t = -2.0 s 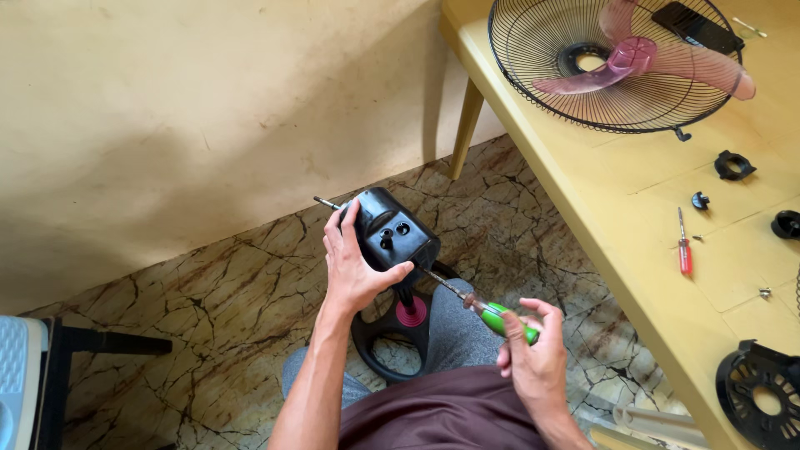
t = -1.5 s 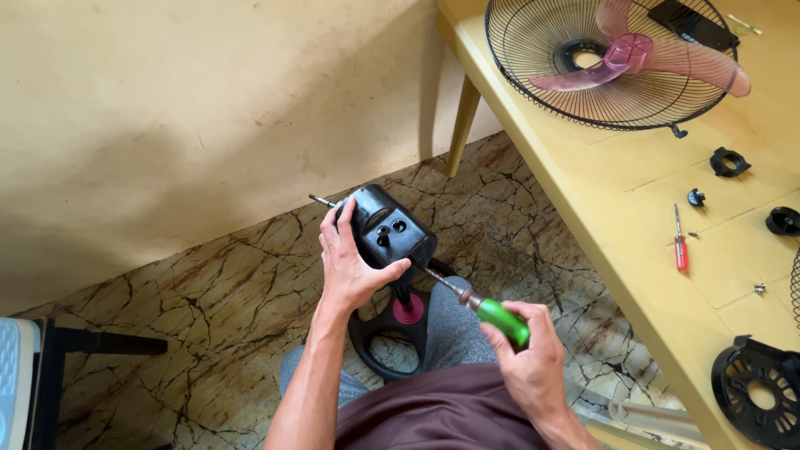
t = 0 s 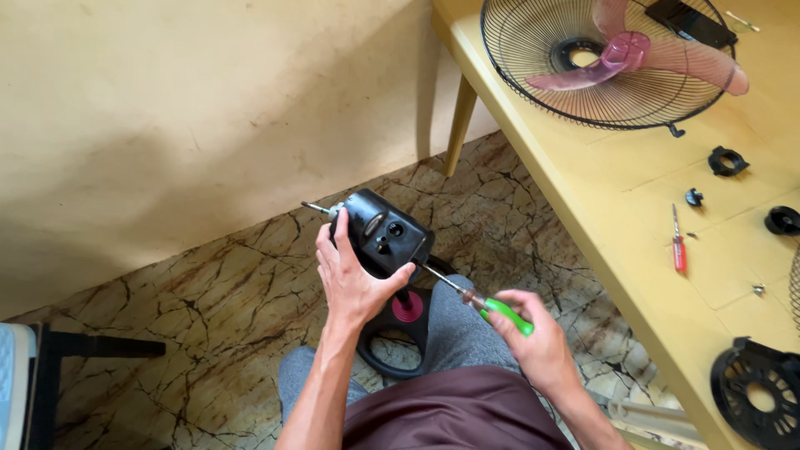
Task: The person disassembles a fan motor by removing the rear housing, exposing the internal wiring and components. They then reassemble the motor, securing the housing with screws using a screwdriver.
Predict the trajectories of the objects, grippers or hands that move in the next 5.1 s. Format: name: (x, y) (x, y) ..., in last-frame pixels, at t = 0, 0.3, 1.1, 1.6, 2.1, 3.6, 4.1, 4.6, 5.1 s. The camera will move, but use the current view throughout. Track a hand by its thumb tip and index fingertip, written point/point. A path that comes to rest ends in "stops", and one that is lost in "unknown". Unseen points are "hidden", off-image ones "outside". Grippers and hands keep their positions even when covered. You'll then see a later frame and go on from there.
right hand: (493, 318)/(501, 301) (483, 327)/(494, 302) (487, 314)/(484, 314) (487, 305)/(477, 317) (485, 320)/(487, 301) (481, 314)/(484, 293) (478, 320)/(489, 299) (489, 304)/(490, 312) (479, 314)/(485, 303)

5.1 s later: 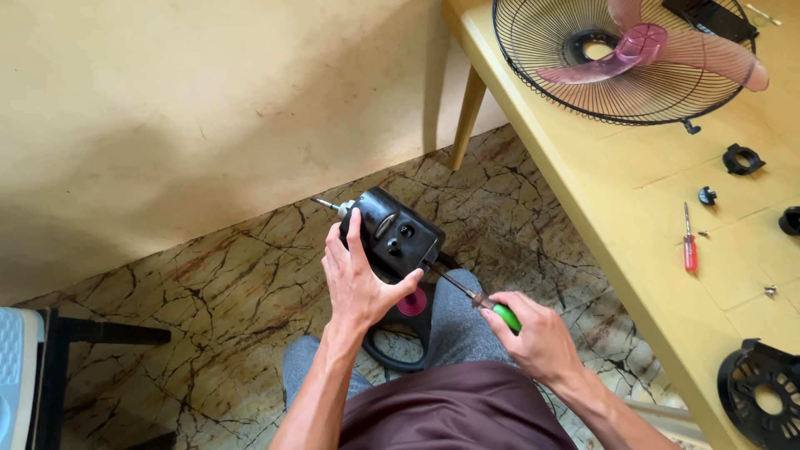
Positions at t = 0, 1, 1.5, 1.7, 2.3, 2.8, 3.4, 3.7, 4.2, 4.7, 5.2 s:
black fan motor on its stand: (394, 233) (396, 242) (395, 237) (397, 239) (396, 240) (398, 238) (400, 238) (415, 251) (424, 254) stops
green-handled screwdriver: (484, 302) (489, 304) (489, 312) (490, 314) (489, 314) (492, 314) (601, 250) (612, 228) (619, 214) (643, 204) (665, 200)
left hand: (419, 275)/(352, 209) (419, 281)/(353, 215) (418, 281)/(353, 215) (419, 280)/(354, 214) (419, 282)/(354, 216) (420, 281)/(354, 215) (425, 282)/(360, 215) (439, 292)/(378, 223) (446, 299)/(387, 231) stops
right hand: (485, 314)/(490, 303) (490, 315)/(496, 305) (496, 299)/(484, 316) (492, 306)/(492, 311) (488, 309)/(487, 315) (492, 303)/(490, 314) (593, 267)/(598, 256) (602, 244)/(621, 233) (607, 234)/(628, 215) (624, 224)/(651, 204) (638, 220)/(679, 198)

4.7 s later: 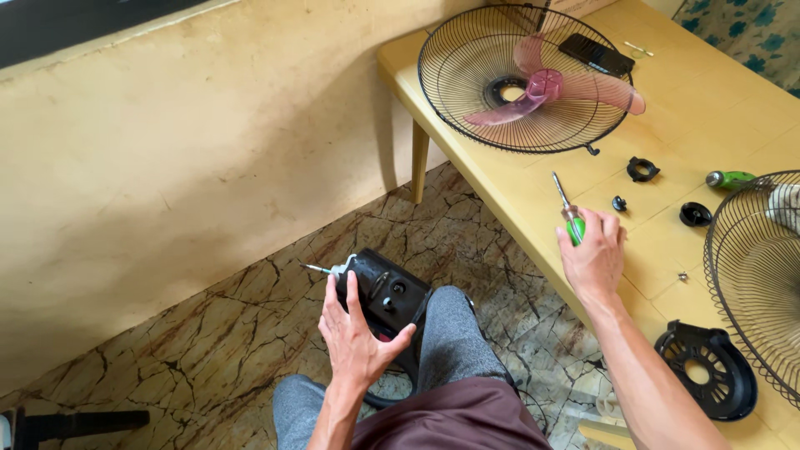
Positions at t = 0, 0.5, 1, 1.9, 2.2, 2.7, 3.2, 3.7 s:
black fan motor on its stand: (385, 292) (382, 291) (380, 289) (394, 298) (393, 304) (360, 324) (337, 317) (341, 333)
green-handled screwdriver: (571, 216) (589, 210) (585, 210) (579, 217) stops
left hand: (411, 329)/(348, 273) (409, 329)/(345, 272) (408, 331)/(340, 276) (348, 270)/(363, 276) (343, 272)/(358, 277) (334, 270)/(347, 282) (262, 302)/(281, 294) (328, 347)/(324, 331)
right hand: (559, 235)/(578, 215) (571, 230)/(600, 207) (579, 230)/(609, 217) (414, 293)/(424, 274) (414, 299)/(418, 290) (380, 336)/(389, 313) (357, 269)/(353, 269) (305, 297)/(314, 299)

